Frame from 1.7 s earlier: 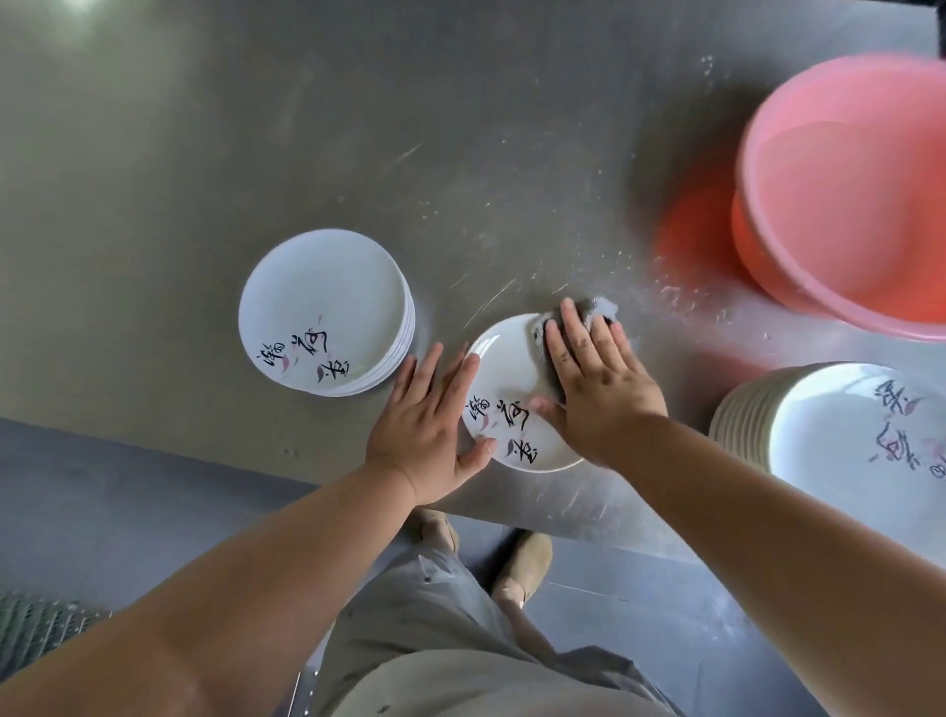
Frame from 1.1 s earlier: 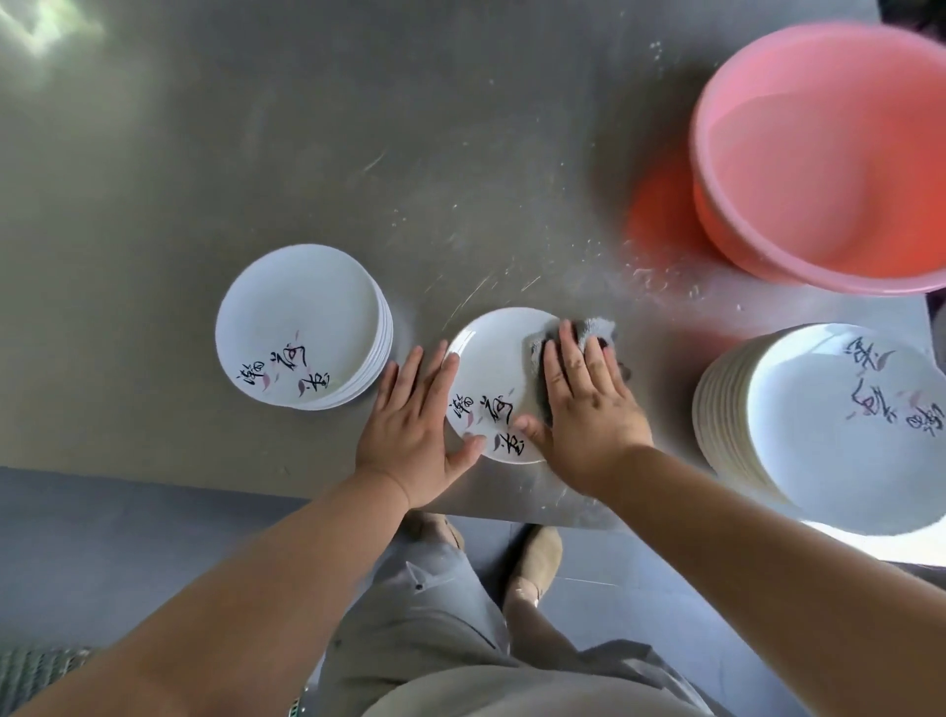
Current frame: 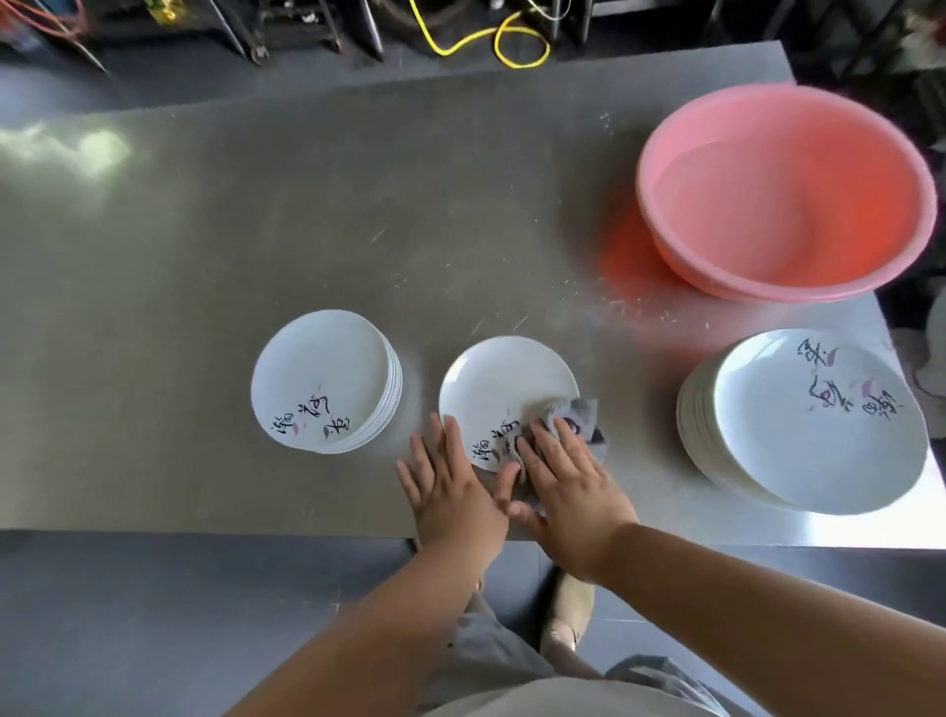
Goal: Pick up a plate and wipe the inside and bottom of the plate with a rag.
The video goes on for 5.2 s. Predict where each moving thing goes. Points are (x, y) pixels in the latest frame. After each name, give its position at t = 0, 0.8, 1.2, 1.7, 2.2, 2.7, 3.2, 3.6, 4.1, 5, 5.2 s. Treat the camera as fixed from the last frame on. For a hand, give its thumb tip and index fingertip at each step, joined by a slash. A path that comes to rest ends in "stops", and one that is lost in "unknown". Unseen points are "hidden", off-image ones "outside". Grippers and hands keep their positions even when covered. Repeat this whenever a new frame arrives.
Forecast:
gray rag: (559, 429) (580, 379) (578, 375) (587, 369) (613, 442) (594, 390) (676, 306) (634, 184) (767, 180) outside outside
white plate with calligraphy: (508, 404) (519, 386) (523, 389) (523, 386) (524, 386) (511, 348) (504, 275) (573, 281) (677, 339) (857, 394) (854, 353)
left hand: (509, 460)/(446, 418) (503, 443)/(466, 400) (479, 446)/(466, 399) (493, 447)/(481, 418) (464, 398)/(448, 403) (416, 318)/(433, 354) (438, 272)/(445, 221) (505, 286)/(541, 193) (630, 320)/(669, 202) (806, 327)/(851, 177) (806, 321)/(819, 188)
right hand: (507, 501)/(521, 435) (543, 427)/(564, 370) (547, 435)/(553, 379) (566, 421)/(559, 376) (606, 378)/(617, 404) (609, 323)/(584, 342) (718, 236)/(687, 198) (537, 419)/(503, 168) (637, 433)/(623, 133) outside outside

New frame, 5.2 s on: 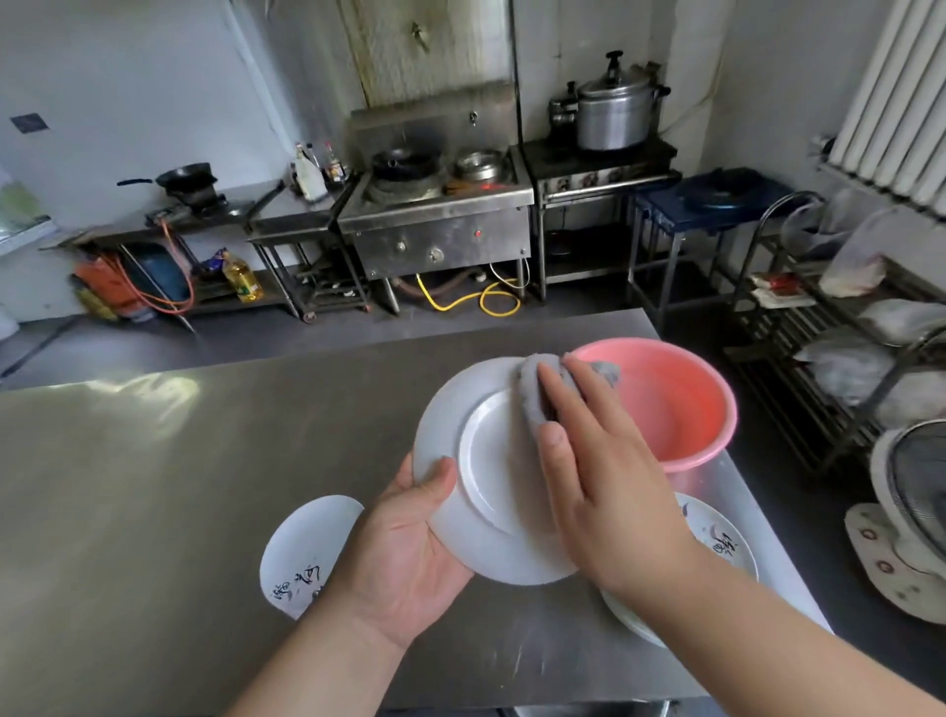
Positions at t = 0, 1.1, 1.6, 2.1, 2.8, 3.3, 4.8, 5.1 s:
gray rag: (547, 387) (517, 369) (528, 410) (513, 415) (491, 394) (647, 533) (762, 575) (783, 563)
white plate with calligraphy: (506, 470) (472, 435) (463, 410) (452, 426) (447, 390) (507, 459) (682, 548) (681, 547)
left hand: (466, 457)/(495, 416) (422, 406)/(479, 396) (433, 412)/(493, 398) (410, 410)/(468, 396) (417, 391)/(482, 381) (458, 424)/(500, 418) (634, 544)/(622, 495) (630, 538)/(619, 490)
right hand: (544, 419)/(535, 366) (533, 395)/(527, 343) (498, 458)/(515, 390) (485, 463)/(504, 395) (464, 451)/(469, 373) (627, 417)/(603, 435) (750, 568)/(754, 559) (767, 548)/(789, 566)

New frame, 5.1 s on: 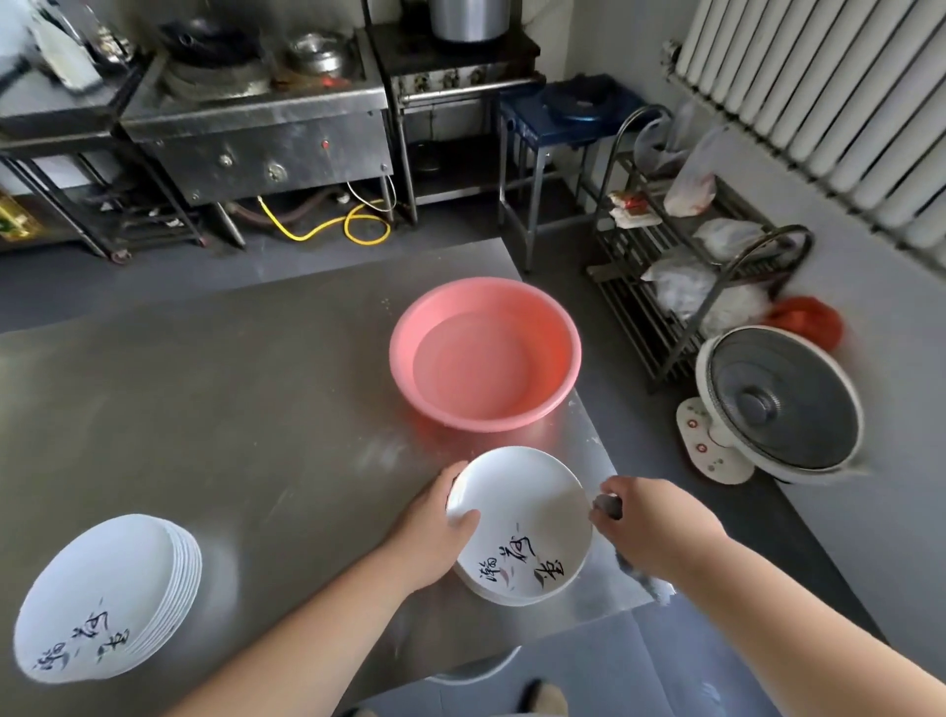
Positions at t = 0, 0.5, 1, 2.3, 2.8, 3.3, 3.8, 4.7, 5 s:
gray rag: (612, 514) (393, 458) (201, 563) (376, 616) (385, 545) (342, 538) (355, 555) (312, 535) (335, 539)
white plate with calligraphy: (519, 520) (489, 523) stops
white plate with calligraphy: (95, 597) (95, 597) (106, 595) (323, 574) (321, 585) (329, 585) stops
left hand: (474, 513)/(465, 460) (213, 505)/(214, 479) (15, 630)/(7, 634) (270, 604)/(262, 562) (287, 634)/(257, 566) (287, 634)/(270, 569) (294, 639)/(272, 566) (284, 631)/(272, 568) (286, 630)/(272, 566)
right hand: (599, 502)/(617, 516) (369, 454)/(398, 456) (167, 546)/(194, 545) (377, 583)/(385, 598) (368, 546)/(385, 537) (291, 597)/(323, 535) (322, 638)/(338, 561) (278, 621)/(284, 551) (285, 617)/(315, 541)

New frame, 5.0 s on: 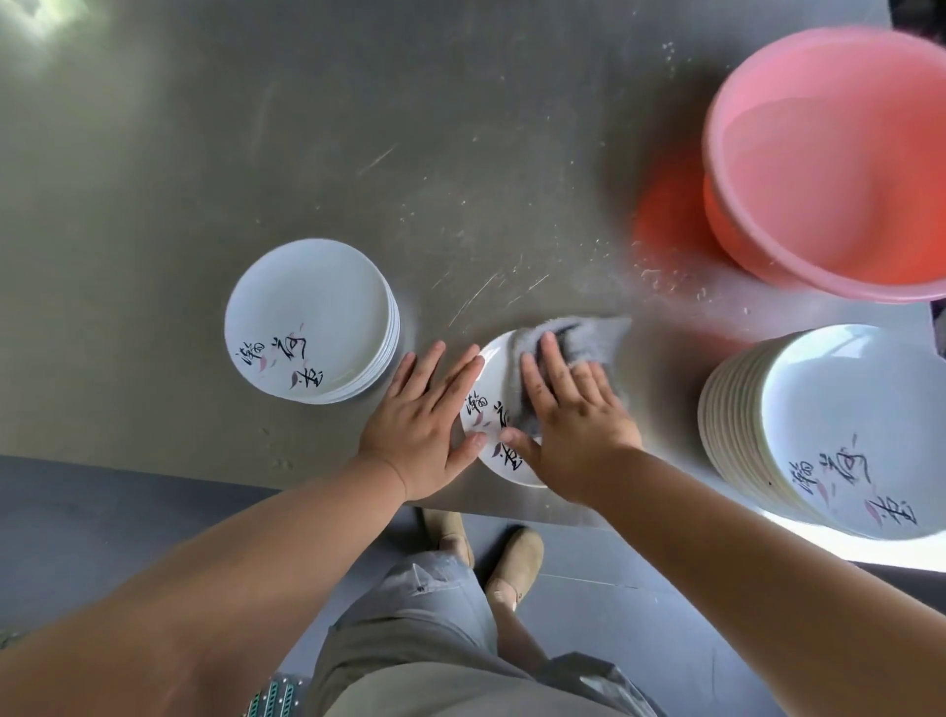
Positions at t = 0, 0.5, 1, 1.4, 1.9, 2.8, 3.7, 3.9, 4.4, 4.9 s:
gray rag: (568, 358) (583, 380) (594, 437) (589, 386) (585, 382) (581, 428) (597, 354) (577, 412) (575, 410) (579, 428)
white plate with calligraphy: (535, 408) (536, 406) (538, 405) (534, 398) (531, 395) (538, 381) (530, 379) (530, 381) (531, 374) (529, 371)
left hand: (478, 429)/(472, 358) (477, 431)/(471, 357) (479, 433)/(471, 357) (476, 430)/(466, 356) (475, 427)/(464, 354) (508, 423)/(494, 350) (501, 406)/(503, 345) (503, 413)/(496, 350) (513, 436)/(507, 368) (505, 437)/(515, 390)
right hand: (502, 423)/(530, 349) (524, 425)/(549, 361) (566, 487)/(585, 418) (545, 440)/(585, 365) (546, 430)/(581, 363) (538, 477)/(550, 419) (559, 397)/(567, 345) (526, 502)/(542, 425) (527, 497)/(541, 434) (552, 474)/(534, 458)

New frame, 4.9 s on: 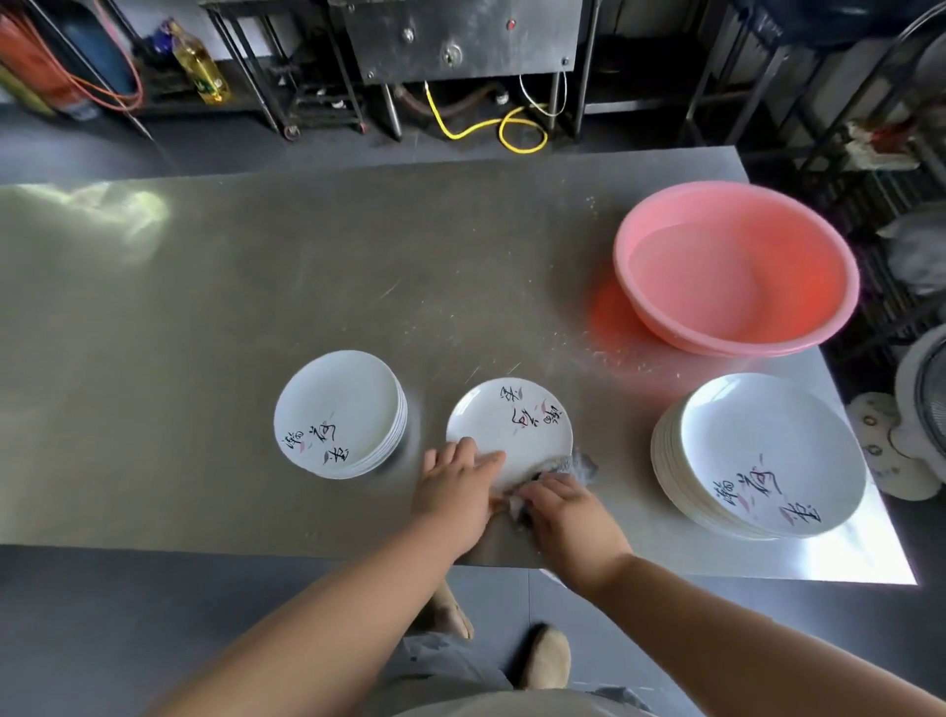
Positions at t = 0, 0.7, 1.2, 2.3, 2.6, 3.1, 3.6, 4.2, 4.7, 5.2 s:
gray rag: (553, 476) (577, 475) (586, 341) (408, 216) (408, 168) (481, 196) (688, 138) (768, 214) (782, 152) (785, 89)
white plate with calligraphy: (510, 435) (509, 419) (456, 335) (385, 231) (427, 281) (510, 267) (626, 173) (705, 130) (644, 153) (689, 34)
left hand: (497, 493)/(502, 453) (427, 380)/(458, 424) (401, 310)/(426, 294) (316, 211)/(366, 185) (382, 269)/(401, 205) (435, 215)/(489, 165) (520, 149)/(577, 92) (617, 117)/(642, 71) (571, 90)/(608, 74) (617, 43)/(668, 8)
right hand: (536, 517)/(520, 505) (593, 421)/(584, 443) (627, 300)/(647, 268) (382, 251)/(454, 156) (363, 182)/(364, 81) (472, 132)/(470, 40) (712, 126)/outside (770, 233)/(861, 79) (788, 133)/(825, 3) (771, 101)/outside

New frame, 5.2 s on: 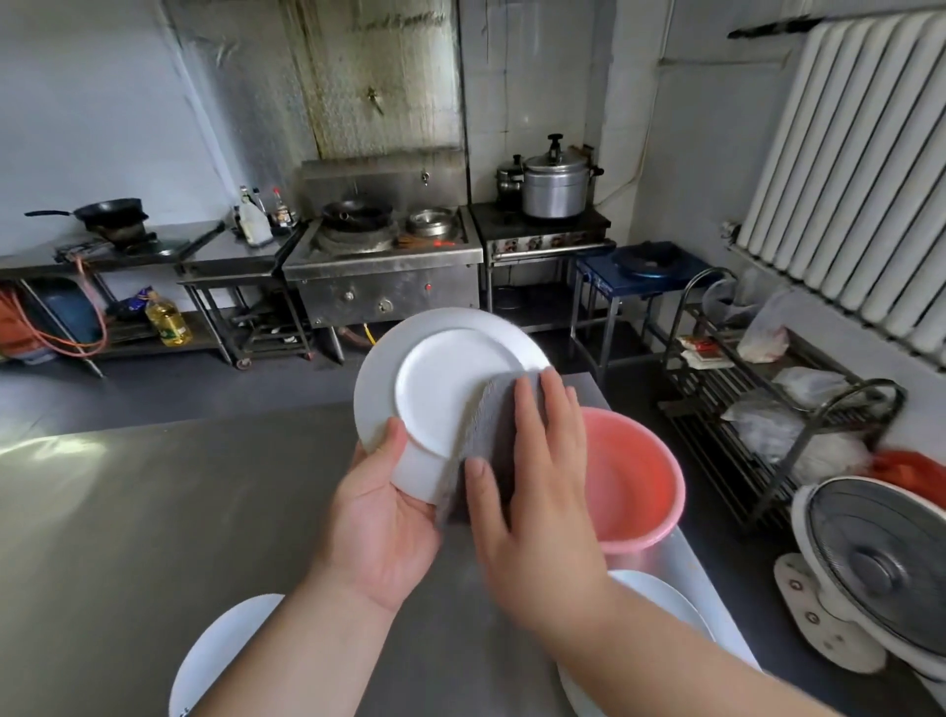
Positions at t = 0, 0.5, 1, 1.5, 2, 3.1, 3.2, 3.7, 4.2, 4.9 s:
gray rag: (491, 441) (504, 421) (523, 426) (603, 456) (754, 495) (771, 587) (743, 597) (717, 629) (690, 567) (369, 648)
white plate with calligraphy: (451, 407) (453, 425) (486, 386) (566, 427) (679, 470) (671, 607) (659, 621) (640, 648) (635, 637) (635, 637)
left hand: (410, 420)/(443, 390) (408, 421)/(452, 403) (466, 412)/(504, 395) (531, 415)/(596, 421) (660, 458)/(719, 469) (605, 533)/(634, 546) (608, 565)/(605, 552) (597, 606)/(577, 570) (544, 601)/(532, 563) (199, 680)/(188, 663)
right hand: (480, 452)/(526, 378) (508, 415)/(520, 368) (512, 438)/(562, 378) (590, 483)/(622, 418) (717, 526)/(716, 467) (741, 575)/(741, 572) (727, 601)/(720, 568) (711, 630)/(708, 629) (676, 560)/(678, 557) (339, 630)/(355, 629)

